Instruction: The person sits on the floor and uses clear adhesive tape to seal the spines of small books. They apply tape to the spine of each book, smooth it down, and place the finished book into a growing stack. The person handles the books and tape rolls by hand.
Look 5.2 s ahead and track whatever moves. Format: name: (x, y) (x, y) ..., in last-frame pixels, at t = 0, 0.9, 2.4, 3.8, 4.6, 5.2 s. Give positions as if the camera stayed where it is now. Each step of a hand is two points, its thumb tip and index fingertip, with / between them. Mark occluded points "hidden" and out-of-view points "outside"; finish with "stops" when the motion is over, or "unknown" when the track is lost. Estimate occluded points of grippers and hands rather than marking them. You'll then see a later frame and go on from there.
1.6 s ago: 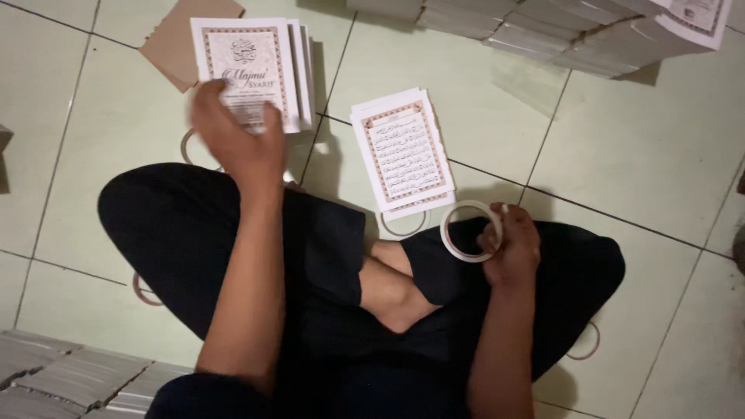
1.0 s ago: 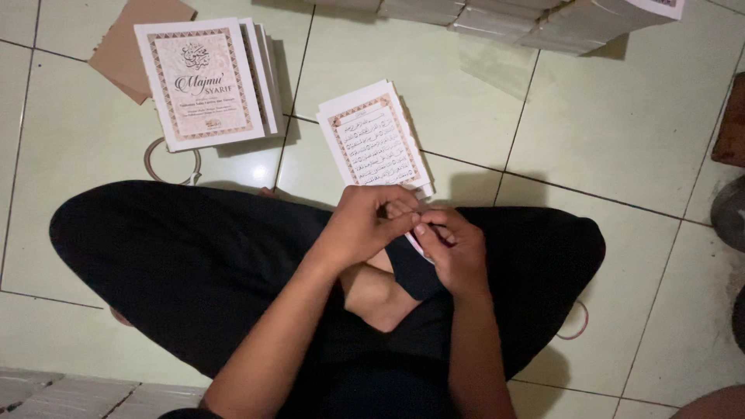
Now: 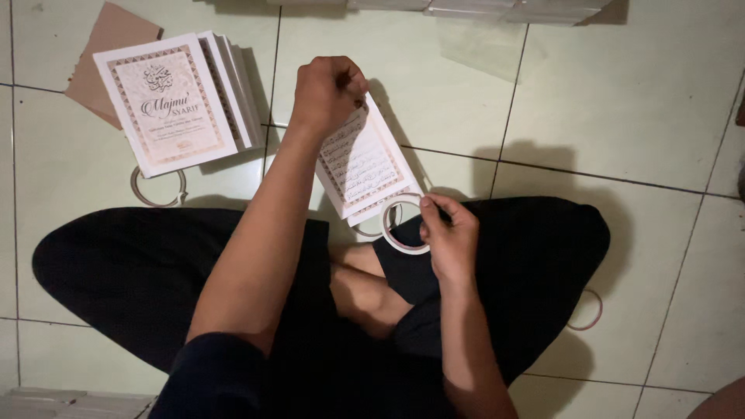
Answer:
white roll of adhesive tape: (409, 223) (403, 223) (401, 224) (407, 218) (450, 216) (440, 213)
small white Majmu' Syarif book: (360, 159) (360, 159) (360, 159) (360, 159) (342, 165) (295, 141)
left hand: (348, 88)/(364, 93) (358, 85)/(366, 96) (412, 159)/(359, 79) (410, 178)/(398, 128) (388, 207)/(389, 187) (307, 148)/(308, 86)
right hand: (424, 200)/(422, 197) (422, 193)/(419, 197) (416, 183)/(417, 196) (421, 187)/(416, 186) (497, 197)/(491, 200) (483, 189)/(480, 195)

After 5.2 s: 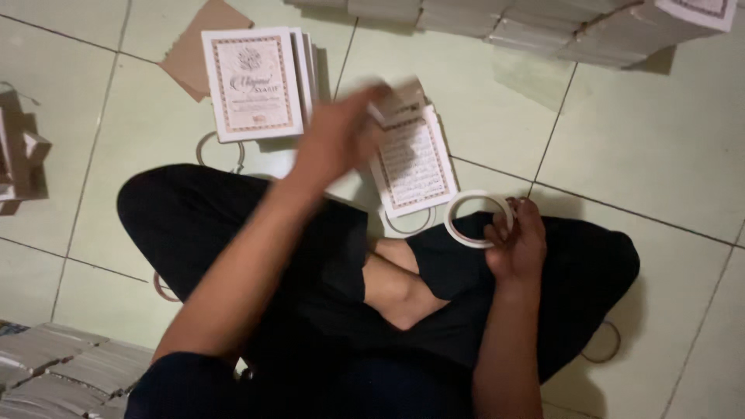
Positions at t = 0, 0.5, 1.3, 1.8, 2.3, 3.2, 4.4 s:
white roll of adhesive tape: (478, 219) (476, 213) (477, 213) (457, 222) (443, 231) (447, 222) (422, 161)
small white Majmu' Syarif book: (363, 130) (222, 42) (253, 72) (254, 80) stops
left hand: (376, 137)/(388, 83) (186, 104)/(168, 102) (217, 102)/(209, 100) (312, 127)/(301, 107) (451, 223)/(456, 190) (452, 196)/(452, 192) (406, 123)/(426, 99)
right hand: (523, 202)/(520, 207) (515, 200)/(515, 202) (521, 195)/(513, 200) (483, 206)/(483, 199) (436, 227)/(439, 209) (447, 201)/(446, 201) (436, 117)/(435, 128)

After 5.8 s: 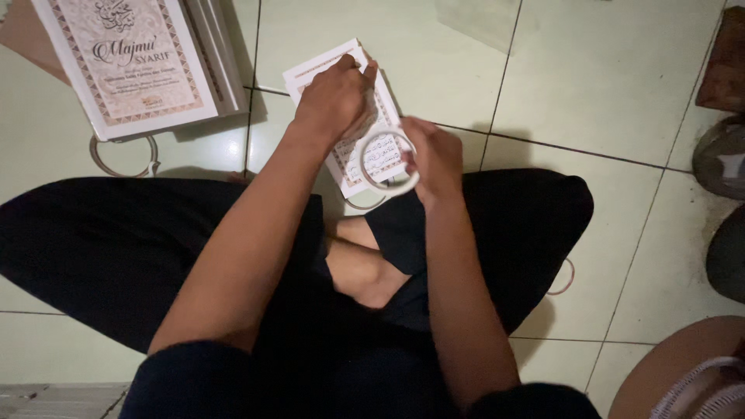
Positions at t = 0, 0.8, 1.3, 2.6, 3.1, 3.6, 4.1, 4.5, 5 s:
white roll of adhesive tape: (389, 161) (398, 200) (399, 199) (399, 202) (415, 196) (442, 209) (439, 207) stops
small white Majmu' Syarif book: (359, 132) (359, 132) (359, 132) (359, 132) (359, 132) (350, 145) (325, 107) outside (91, 50)
left hand: (374, 66)/(356, 85) (355, 95)/(374, 63) (362, 93)/(373, 62) (418, 166)/(372, 58) (417, 162)/(372, 61) (399, 162)/(397, 156) (330, 118)/(334, 96) (57, 90)/(12, 79) (97, 99)/(26, 101)
right hand: (404, 124)/(397, 132) (418, 165)/(415, 167) (418, 165)/(413, 169) (418, 169)/(415, 166) (432, 163)/(428, 164) (470, 172)/(468, 178) (468, 168)/(465, 175) stops

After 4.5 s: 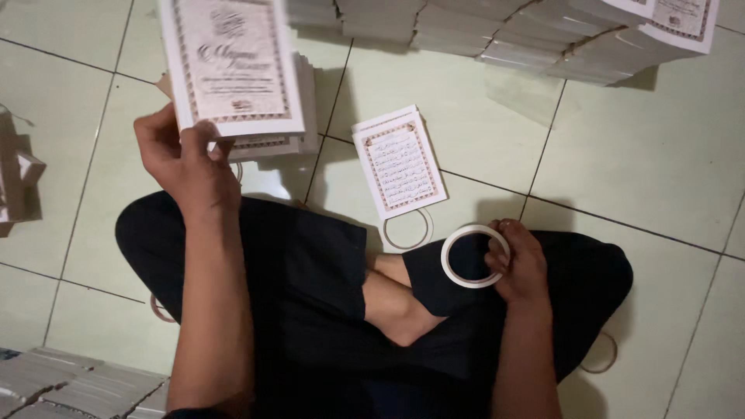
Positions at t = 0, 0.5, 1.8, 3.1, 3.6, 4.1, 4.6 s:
white roll of adhesive tape: (475, 256) (476, 255) (434, 247) (417, 169) stops
small white Majmu' Syarif book: (231, 58) (225, 98) (248, 94) stops
left hand: (207, 123)/(182, 113) (222, 132)/(177, 128) (437, 207)/(437, 200) (412, 132)/(428, 118) (410, 132)/(426, 122) stops
right hand: (505, 223)/(501, 229) (505, 223)/(501, 227) (440, 224)/(438, 225) (434, 136)/(433, 142) stops

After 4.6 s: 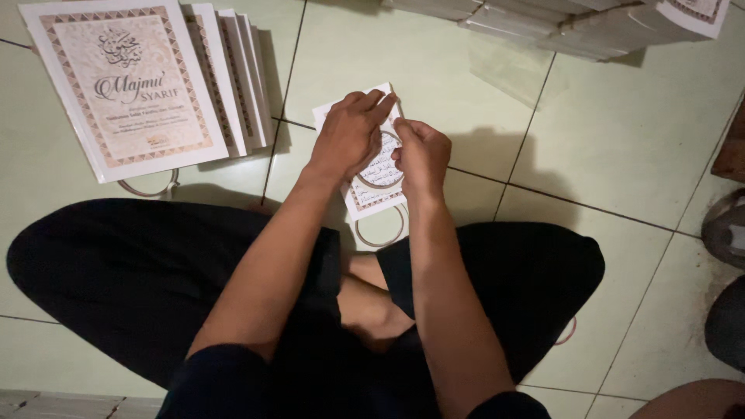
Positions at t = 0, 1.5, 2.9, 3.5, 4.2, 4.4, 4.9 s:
white roll of adhesive tape: (380, 158) (405, 227) (437, 219) (462, 246) (462, 241) stops
small white Majmu' Syarif book: (369, 155) (369, 155) (369, 155) (361, 171) (130, 50) (124, 92) (128, 77)
left hand: (376, 119)/(395, 103) (371, 114)/(393, 88) (419, 179)/(399, 90) (405, 211)/(411, 196) (102, 178)/(8, 102) (87, 168)/(98, 142) (104, 160)/(26, 141)
right hand: (397, 120)/(395, 124) (427, 189)/(421, 196) (460, 190)/(458, 188) (502, 221)/(497, 222) (493, 218)/(491, 213) stops

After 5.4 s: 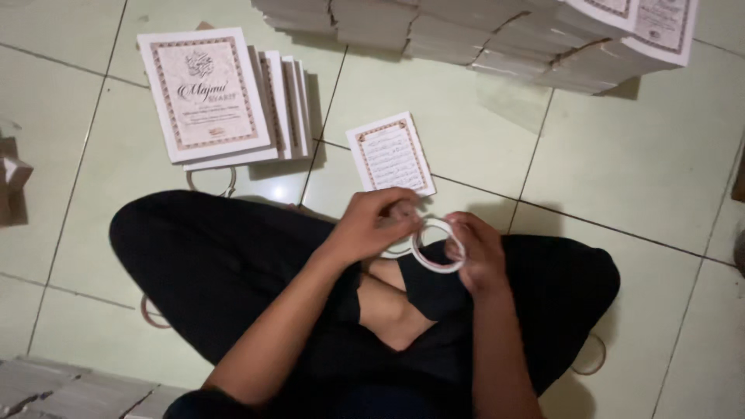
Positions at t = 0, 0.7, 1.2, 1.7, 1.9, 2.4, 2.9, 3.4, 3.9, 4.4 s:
white roll of adhesive tape: (438, 244) (416, 229) (423, 223) (422, 210) (423, 224) stops
left hand: (415, 225)/(419, 201) (403, 206)/(408, 199) (413, 194)/(415, 193) (411, 114)/(411, 117) (413, 109)/(411, 114) (408, 109)/(416, 112) (412, 106)/(416, 110) (418, 103)/(420, 108) (408, 114)/(413, 112) (407, 112)/(412, 114)
right hand: (453, 223)/(448, 217) (415, 212)/(425, 191) (418, 199)/(425, 188) (437, 180)/(437, 181) (438, 193)/(436, 197) (440, 192)/(437, 192) (439, 193)/(434, 199) (440, 190)/(436, 192) (437, 194)/(432, 197) (438, 196)/(434, 197)

